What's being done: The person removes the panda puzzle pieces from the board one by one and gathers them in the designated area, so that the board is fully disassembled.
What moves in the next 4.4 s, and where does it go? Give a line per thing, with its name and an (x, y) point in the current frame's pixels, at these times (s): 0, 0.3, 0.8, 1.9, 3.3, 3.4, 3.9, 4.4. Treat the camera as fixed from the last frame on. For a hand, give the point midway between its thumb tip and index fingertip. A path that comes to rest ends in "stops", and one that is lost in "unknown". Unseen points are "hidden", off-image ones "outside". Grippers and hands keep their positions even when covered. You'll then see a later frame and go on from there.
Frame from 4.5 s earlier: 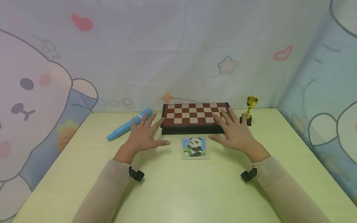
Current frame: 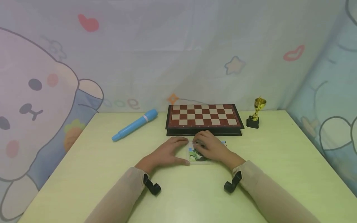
panda face puzzle piece: (199, 145) (199, 145) (198, 145) (198, 144) (199, 143) (199, 143) (218, 138) (232, 140)
right hand: (192, 142) (193, 144) (193, 143) (195, 140) (196, 142) (195, 141) (214, 135) (228, 137)

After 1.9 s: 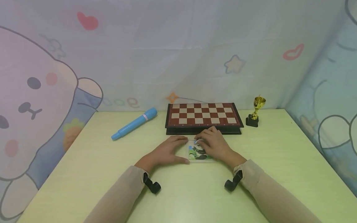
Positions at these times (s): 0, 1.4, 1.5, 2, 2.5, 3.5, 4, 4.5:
panda face puzzle piece: (198, 142) (199, 142) (199, 142) (217, 136) (231, 139) (231, 141) (231, 142) hidden
right hand: (194, 139) (195, 141) (195, 140) (214, 134) (228, 136) (227, 137) (224, 135) (202, 138)

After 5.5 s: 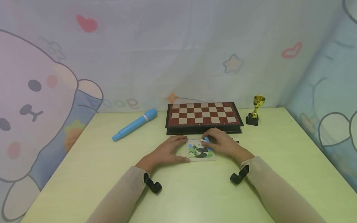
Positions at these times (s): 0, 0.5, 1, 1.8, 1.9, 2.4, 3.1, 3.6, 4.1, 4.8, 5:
panda ear corner puzzle piece: (205, 140) (206, 139) (207, 140) (217, 139) (226, 139) (246, 141) stops
right hand: (200, 139) (201, 138) (201, 138) (212, 136) (220, 135) (239, 136) (238, 134) (204, 140) (189, 145) stops

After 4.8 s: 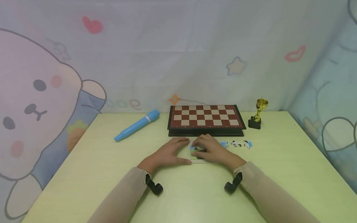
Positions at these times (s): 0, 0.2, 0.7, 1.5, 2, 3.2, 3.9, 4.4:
blue and green bamboo puzzle piece: (194, 149) (193, 150) (194, 149) (194, 149) (194, 148) (194, 150) (199, 147) (230, 147)
right hand: (190, 148) (190, 148) (190, 148) (191, 147) (191, 147) (190, 148) (195, 146) (224, 146)

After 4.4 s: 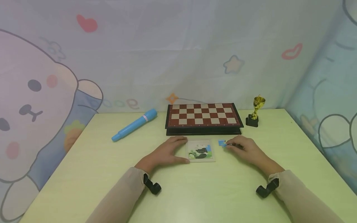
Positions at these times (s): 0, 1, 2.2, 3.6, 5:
blue and green bamboo puzzle piece: (228, 146) (223, 151) (224, 151) hidden hidden
right hand: (222, 144) (219, 148) (221, 144) (193, 144) (194, 144)

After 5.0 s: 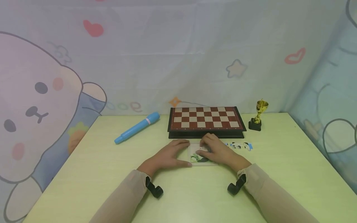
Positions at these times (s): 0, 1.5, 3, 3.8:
black and white panda body puzzle piece: (201, 149) (202, 149) (242, 152) (240, 154)
right hand: (196, 147) (195, 147) (235, 147) (233, 148)

